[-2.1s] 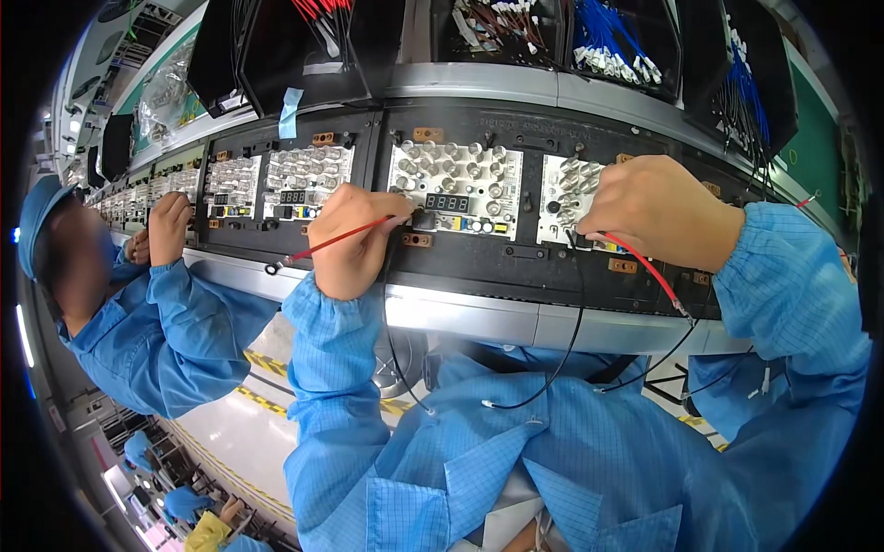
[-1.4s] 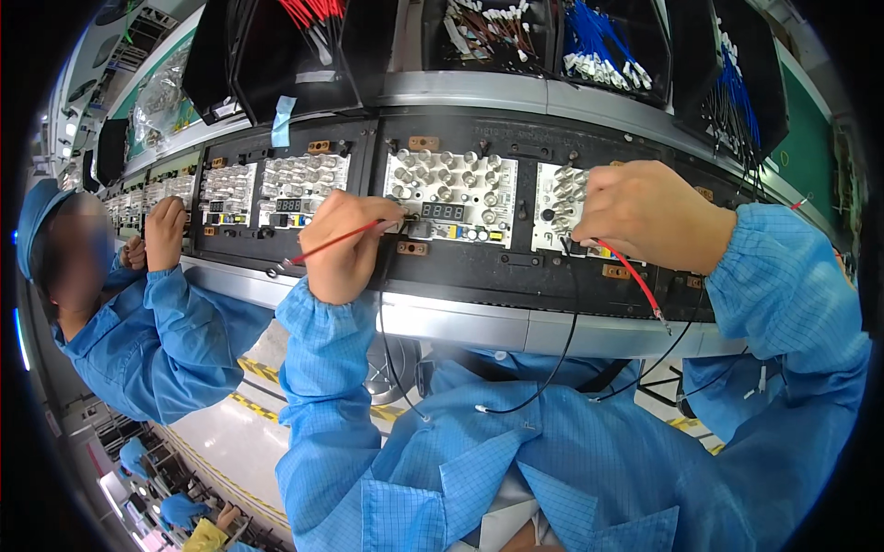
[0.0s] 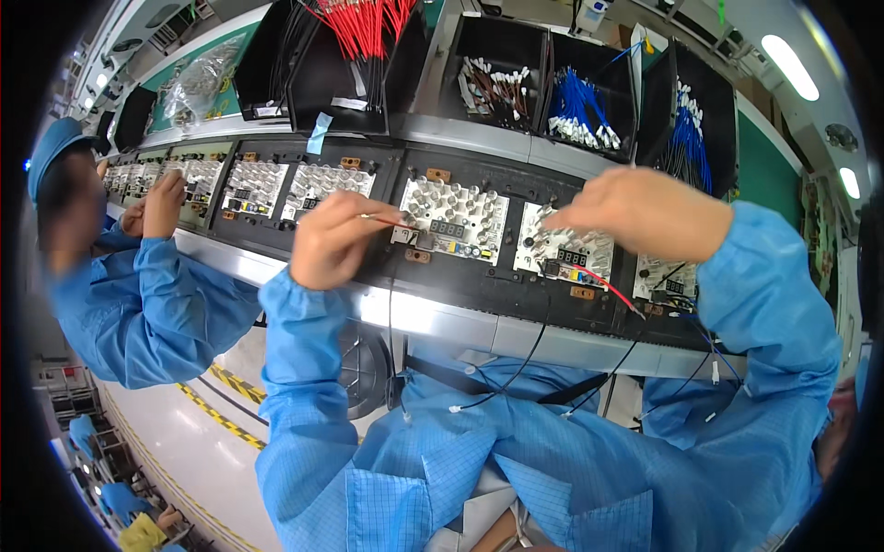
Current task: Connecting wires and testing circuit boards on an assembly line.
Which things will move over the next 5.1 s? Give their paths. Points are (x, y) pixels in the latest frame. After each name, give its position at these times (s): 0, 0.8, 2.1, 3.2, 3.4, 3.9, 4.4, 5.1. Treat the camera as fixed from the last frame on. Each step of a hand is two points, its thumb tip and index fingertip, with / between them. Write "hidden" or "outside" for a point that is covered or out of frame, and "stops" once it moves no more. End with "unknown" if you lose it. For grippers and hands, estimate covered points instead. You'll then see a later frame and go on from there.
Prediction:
red wire with ring terminal: (385, 221) (429, 214) stops
brown wire with white connector: hidden hidden (492, 207) (472, 172) (472, 173) (475, 195) (505, 252) (520, 254)
brown wire with white connector: hidden hidden (707, 204) (762, 217) (760, 217) (714, 244) (670, 276) (660, 271)
left hand: (367, 223)/(392, 215) (505, 94)/(487, 88) (479, 199)/(479, 191) (484, 233)/(474, 224) (485, 234)/(476, 226) (489, 243)/(495, 231) (492, 268)/(498, 256) (501, 266)/(502, 248)
right hand: (604, 224)/(558, 220) (727, 245)/(717, 228) (702, 213)/(707, 216) (711, 246)/(708, 249) (709, 245)/(706, 248) (673, 261)/(672, 254) (636, 283)/(630, 276) (634, 286)/(632, 273)

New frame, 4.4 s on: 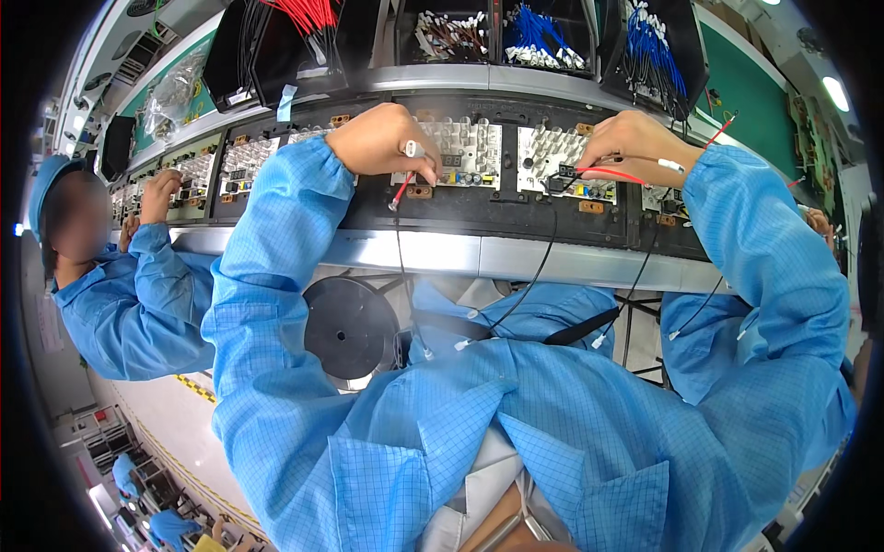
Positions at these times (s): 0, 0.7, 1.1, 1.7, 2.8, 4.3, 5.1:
brown wire with white connector: (424, 156) (440, 155) (423, 154) (506, 156) stops
brown wire with white connector: (624, 157) (613, 154) (610, 156) (597, 201) (632, 182) stops
left hand: (428, 180)/(434, 169) (436, 176)/(438, 161) (431, 178)/(437, 164) (493, 46)/(497, 39) outside outside outside
right hand: (590, 173)/(583, 167) (588, 177)/(585, 164) (591, 175)/(586, 163) (587, 191)/(591, 184) (660, 128)/(639, 99) outside outside

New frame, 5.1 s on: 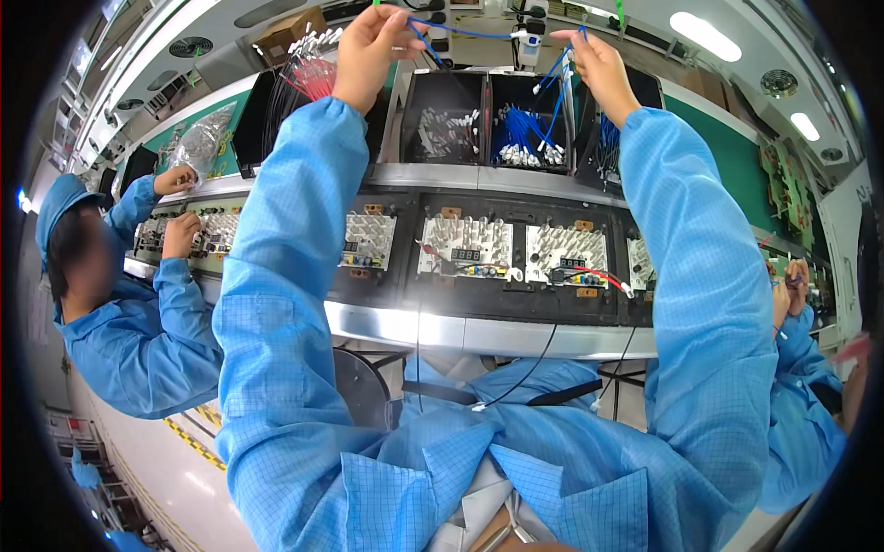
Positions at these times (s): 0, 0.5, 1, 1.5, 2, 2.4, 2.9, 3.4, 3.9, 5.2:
two-branch blue wire: (431, 26) (464, 48) (238, 278) (378, 324) (489, 258) (487, 222) (489, 222) (492, 220) (499, 223) (501, 209)
two-branch blue wire: (566, 58) (563, 102) (787, 271) (684, 377) (718, 319) (704, 300) (703, 303) (701, 301) (705, 294) (613, 219)
left hand: (399, 14)/(410, 17) (429, 20)/(427, 3) (173, 256)/(159, 220) (400, 400)/(391, 394) (459, 254)/(463, 243) (464, 231)/(461, 224) (458, 236)/(455, 232) (467, 238)/(462, 234) (470, 239)/(465, 235) (459, 253)/(455, 212)
right hand: (575, 34)/(552, 36) (573, 116)/(590, 118) (805, 190)/(792, 168) (645, 441)/(633, 442) (668, 327)/(659, 330) (645, 319)/(636, 317) (640, 324)/(632, 322) (640, 323)/(633, 321) (642, 313)/(640, 312) (588, 249)/(587, 249)

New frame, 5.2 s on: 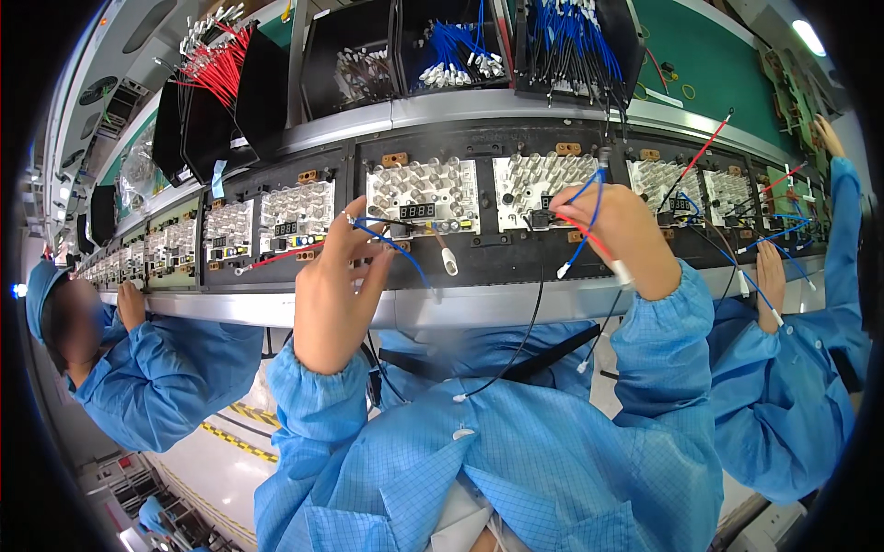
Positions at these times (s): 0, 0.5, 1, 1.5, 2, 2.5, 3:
two-branch blue wire: (376, 233) (434, 252) stops
two-branch blue wire: (597, 177) (592, 196) (589, 209) stops
left hand: (382, 254)/(362, 204) (432, 278)/(418, 281) (445, 271)/(434, 271) (431, 264)/(425, 259) (379, 324)/(383, 308) (338, 333)/(343, 322) (316, 309)/(318, 299)
right hand: (566, 210)/(566, 209) (599, 204)/(585, 188) (627, 148)/(611, 124) unknown

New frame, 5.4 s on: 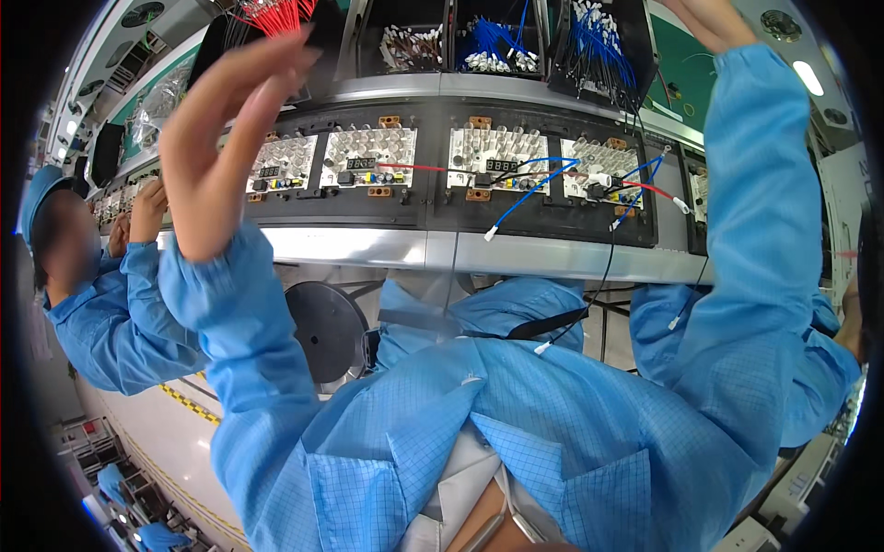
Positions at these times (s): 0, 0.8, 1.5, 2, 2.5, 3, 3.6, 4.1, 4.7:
single blue wire with black tip: hidden (496, 37) (473, 99) (482, 104) (489, 128) (566, 170) stops
single blue wire with black tip: hidden hidden (770, 329) (776, 341) (745, 266) (683, 173) (682, 190) (682, 254) (703, 252)
black tray with two circuit boards: (555, 167) (555, 167) (555, 167) (555, 167) (555, 167) (555, 167) (555, 167) (555, 167) (572, 180)
left hand: (277, 96)/(291, 76) (500, 16)/(490, 4) (470, 158)/(466, 158) (475, 163)/(476, 157) (476, 163)/(476, 162) (464, 149)/(478, 148) (259, 159)/(265, 141) (404, 271)/(407, 241) (481, 293)/(462, 230)

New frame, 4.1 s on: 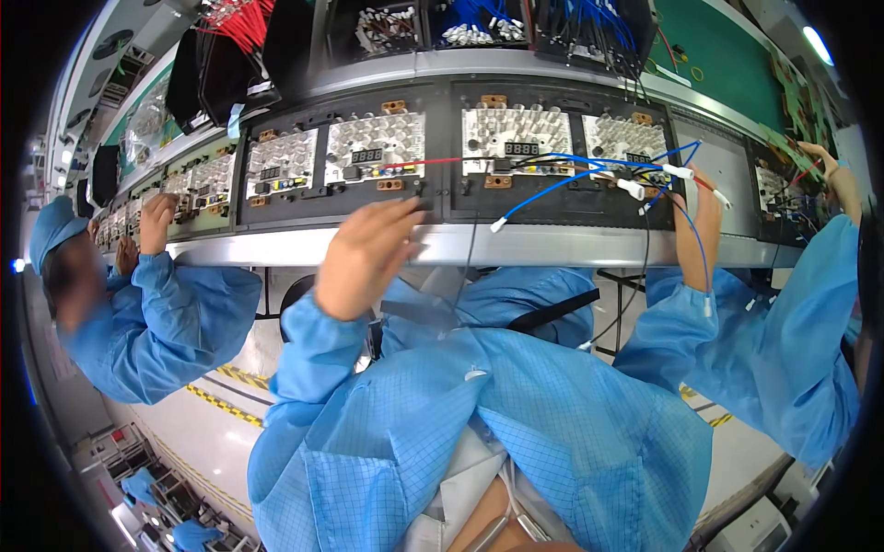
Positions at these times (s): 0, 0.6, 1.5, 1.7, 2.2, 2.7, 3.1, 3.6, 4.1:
single blue wire with black tip: (698, 237) (714, 240) (749, 253) (756, 259) (754, 267) (754, 267) hidden hidden hidden
black wire with white connector: hidden hidden hidden hidden hidden hidden (219, 76) (197, 69) (143, 112)
black tray with two circuit boards: (577, 149) (588, 156) (645, 167) (641, 177) stops
left hand: (410, 249)/(414, 217) (488, 275)/(472, 208) (565, 274)/(565, 213) (554, 270)/(564, 213) (224, 57)/(221, 51) (241, 79)/(234, 78) (207, 73)/(206, 71) (187, 65)/(187, 54) (150, 128)/(161, 117)
right hand: (676, 195)/(685, 165) (694, 184)/(693, 178) (732, 226)/(735, 212) (732, 275)/(731, 259) (795, 260)/(797, 245) (763, 356)/(766, 346) (771, 325)/(805, 300) (500, 34)/(475, 7) (295, 96)/(264, 89)

